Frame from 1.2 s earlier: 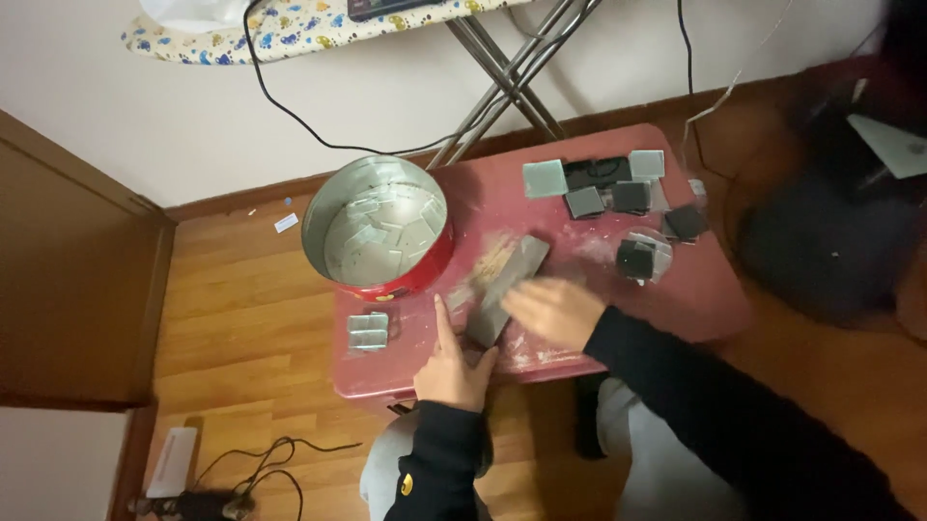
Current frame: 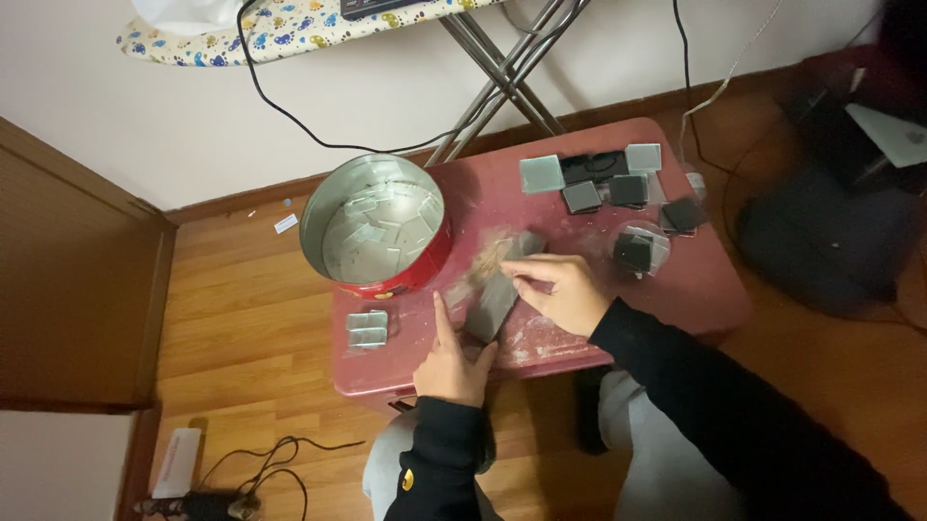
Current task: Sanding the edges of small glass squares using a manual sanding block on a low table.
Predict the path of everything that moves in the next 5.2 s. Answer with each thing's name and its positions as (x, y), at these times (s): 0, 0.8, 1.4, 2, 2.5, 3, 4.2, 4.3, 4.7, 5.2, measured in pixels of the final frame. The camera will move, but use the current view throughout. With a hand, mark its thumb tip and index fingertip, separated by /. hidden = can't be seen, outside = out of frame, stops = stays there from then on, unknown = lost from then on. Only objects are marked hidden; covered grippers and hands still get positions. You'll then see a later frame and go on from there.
small clear glass square: (514, 276) (503, 295) (499, 300) (501, 297) (499, 300) (503, 286) (499, 296) (498, 286) (503, 276) (502, 276)
right hand: (519, 281)/(501, 264) (511, 299)/(497, 294) (507, 308)/(496, 299) (507, 306)/(498, 299) (501, 309)/(496, 302) (505, 295)/(500, 288) (500, 304)/(495, 297) (501, 297)/(496, 291) (502, 285)/(499, 277) (504, 288)/(497, 279)

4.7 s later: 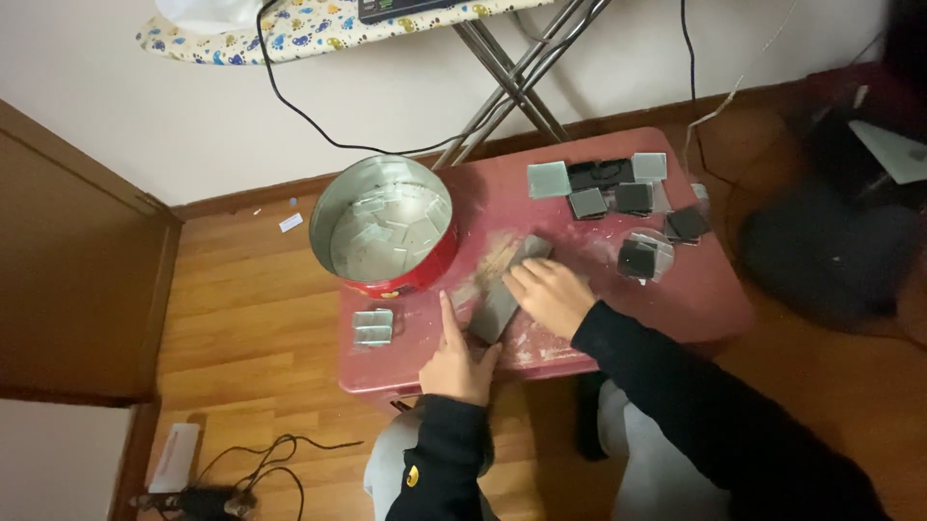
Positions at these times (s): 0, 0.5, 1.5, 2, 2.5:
small clear glass square: (513, 276) (512, 277) (514, 278) (510, 295) (514, 294)
right hand: (512, 286)/(509, 278) (514, 289)/(506, 280) (516, 285)/(512, 280) (511, 305)/(506, 297) (521, 304)/(513, 293)

